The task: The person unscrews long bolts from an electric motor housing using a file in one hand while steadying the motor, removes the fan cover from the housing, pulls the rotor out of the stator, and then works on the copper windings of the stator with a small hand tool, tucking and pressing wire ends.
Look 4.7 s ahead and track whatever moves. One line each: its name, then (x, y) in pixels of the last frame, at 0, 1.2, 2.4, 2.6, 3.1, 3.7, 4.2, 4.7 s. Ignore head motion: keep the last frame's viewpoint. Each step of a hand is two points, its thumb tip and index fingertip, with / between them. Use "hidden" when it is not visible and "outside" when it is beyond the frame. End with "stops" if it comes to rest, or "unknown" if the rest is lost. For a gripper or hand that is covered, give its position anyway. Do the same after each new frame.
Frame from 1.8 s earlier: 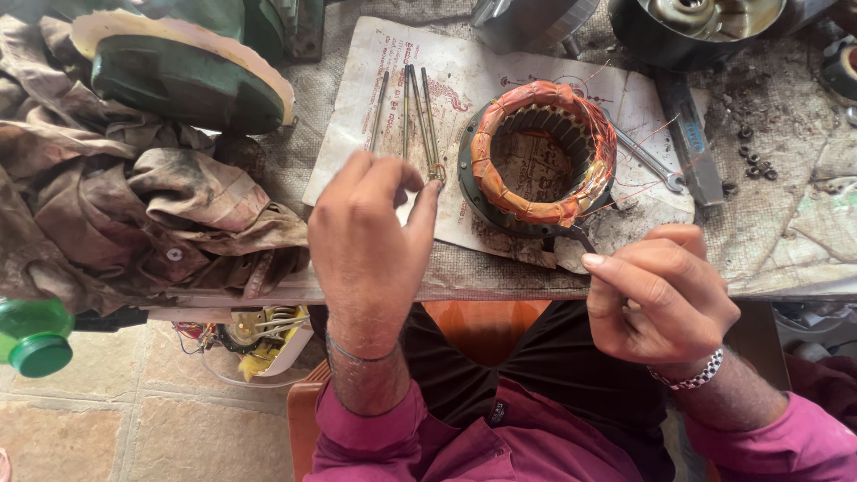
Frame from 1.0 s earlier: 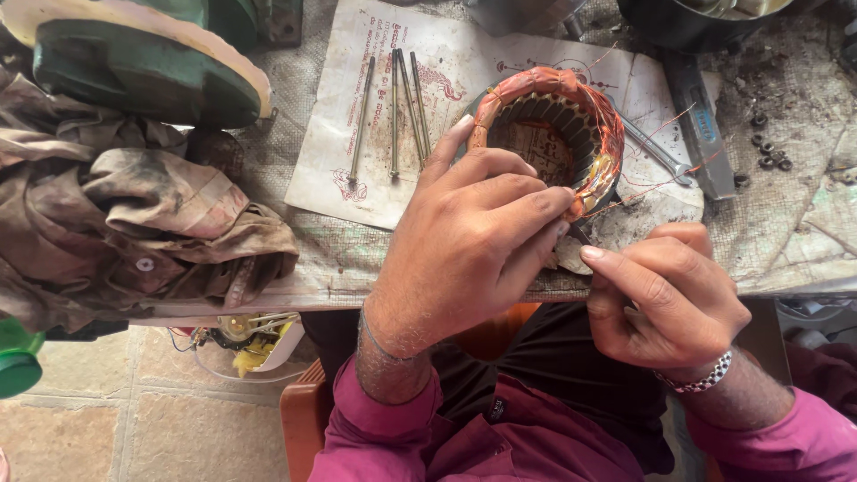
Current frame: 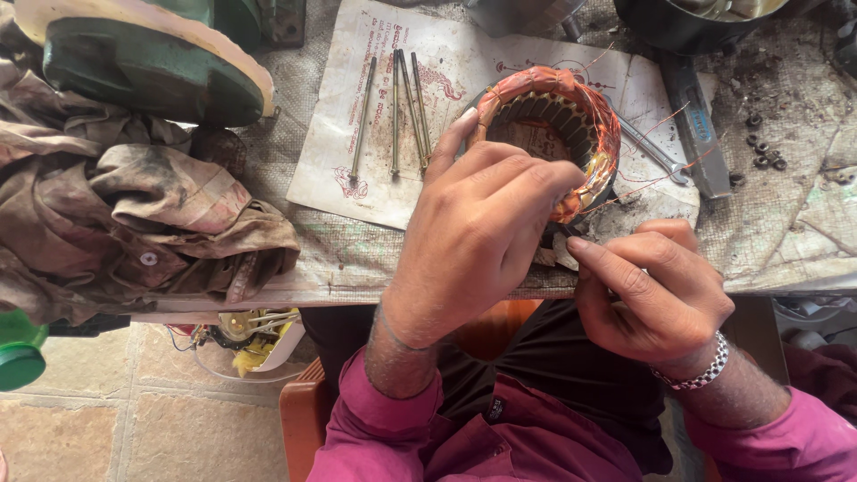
thin dark metal hand tool: (566, 233) (589, 235) (562, 225) (576, 262) (573, 259) (549, 237) (558, 237) (541, 235)
left hand: (551, 202)/(573, 175) (543, 238)/(550, 186) (530, 238)/(558, 183) (530, 236)/(558, 220) (501, 260)/(506, 249) (497, 242)/(488, 231) (503, 268)/(497, 250) (515, 280)/(498, 265)
right hand: (595, 250)/(578, 241) (613, 247)/(630, 240) (560, 231)/(577, 223) (544, 251)/(563, 247) (535, 261)/(563, 237) (566, 243)/(566, 232) (556, 245)/(578, 234) (550, 241)/(560, 229)

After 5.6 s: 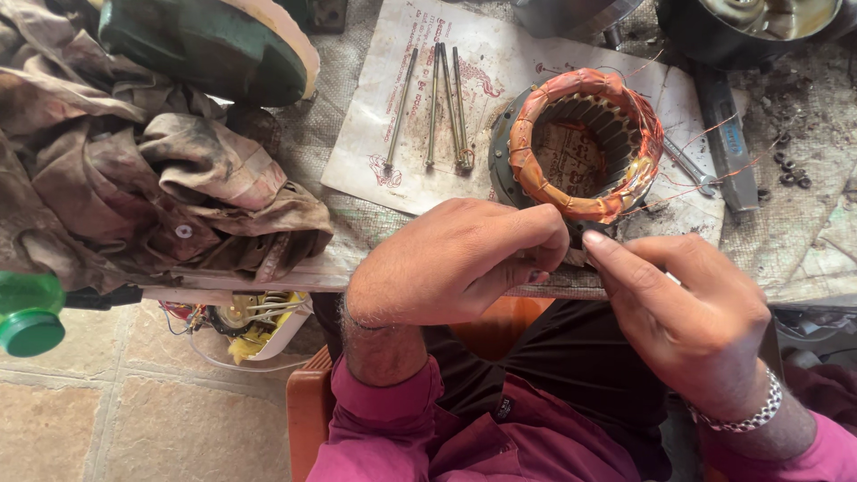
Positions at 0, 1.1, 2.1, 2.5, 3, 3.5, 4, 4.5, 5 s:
thin dark metal hand tool: (577, 234) (561, 228) hidden hidden (553, 222) (573, 225) (583, 228) (569, 225) (582, 228)
left hand: (543, 279)/(537, 258) (542, 277)/(529, 259) (540, 281)/(533, 258) (535, 280)/(532, 258) (507, 293)/(492, 271) (491, 163)/(478, 143) (535, 244)/(553, 211) (537, 237)/(543, 212) (546, 230)/(569, 181)
right hand: (603, 261)/(596, 234) (607, 277)/(567, 233) (591, 271)/(559, 235) (591, 271)/(559, 233) (601, 261)/(565, 224) (614, 269)/(595, 239) (623, 273)/(606, 245) (601, 263)/(595, 234) (621, 272)/(606, 241)

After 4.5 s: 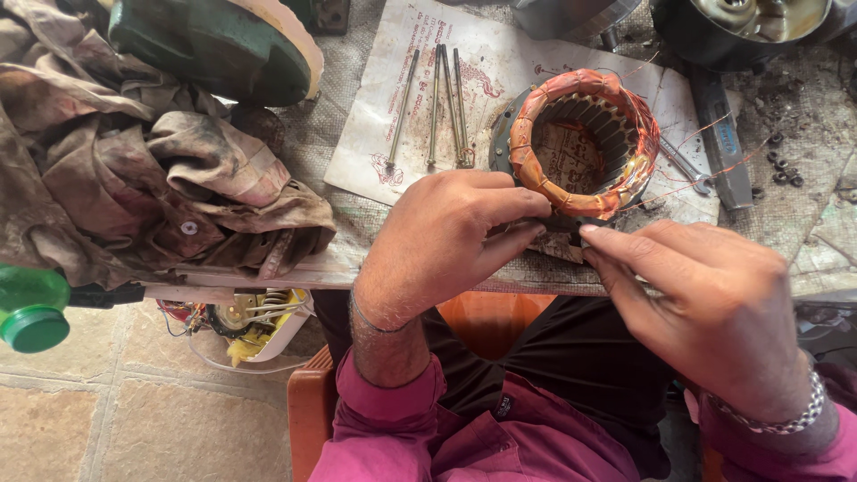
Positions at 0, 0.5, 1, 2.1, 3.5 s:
thin dark metal hand tool: (568, 224) (580, 226) (616, 212) (614, 192) (625, 204)
left hand: (536, 236)/(543, 210) (546, 228)/(568, 180) (564, 207)/(571, 180) (549, 217)/(561, 191) (536, 222)/(547, 173)
right hand: (599, 260)/(594, 232) (619, 269)/(605, 239) (648, 248)/(651, 231) (641, 229)/(658, 216) (641, 216)/(651, 201)

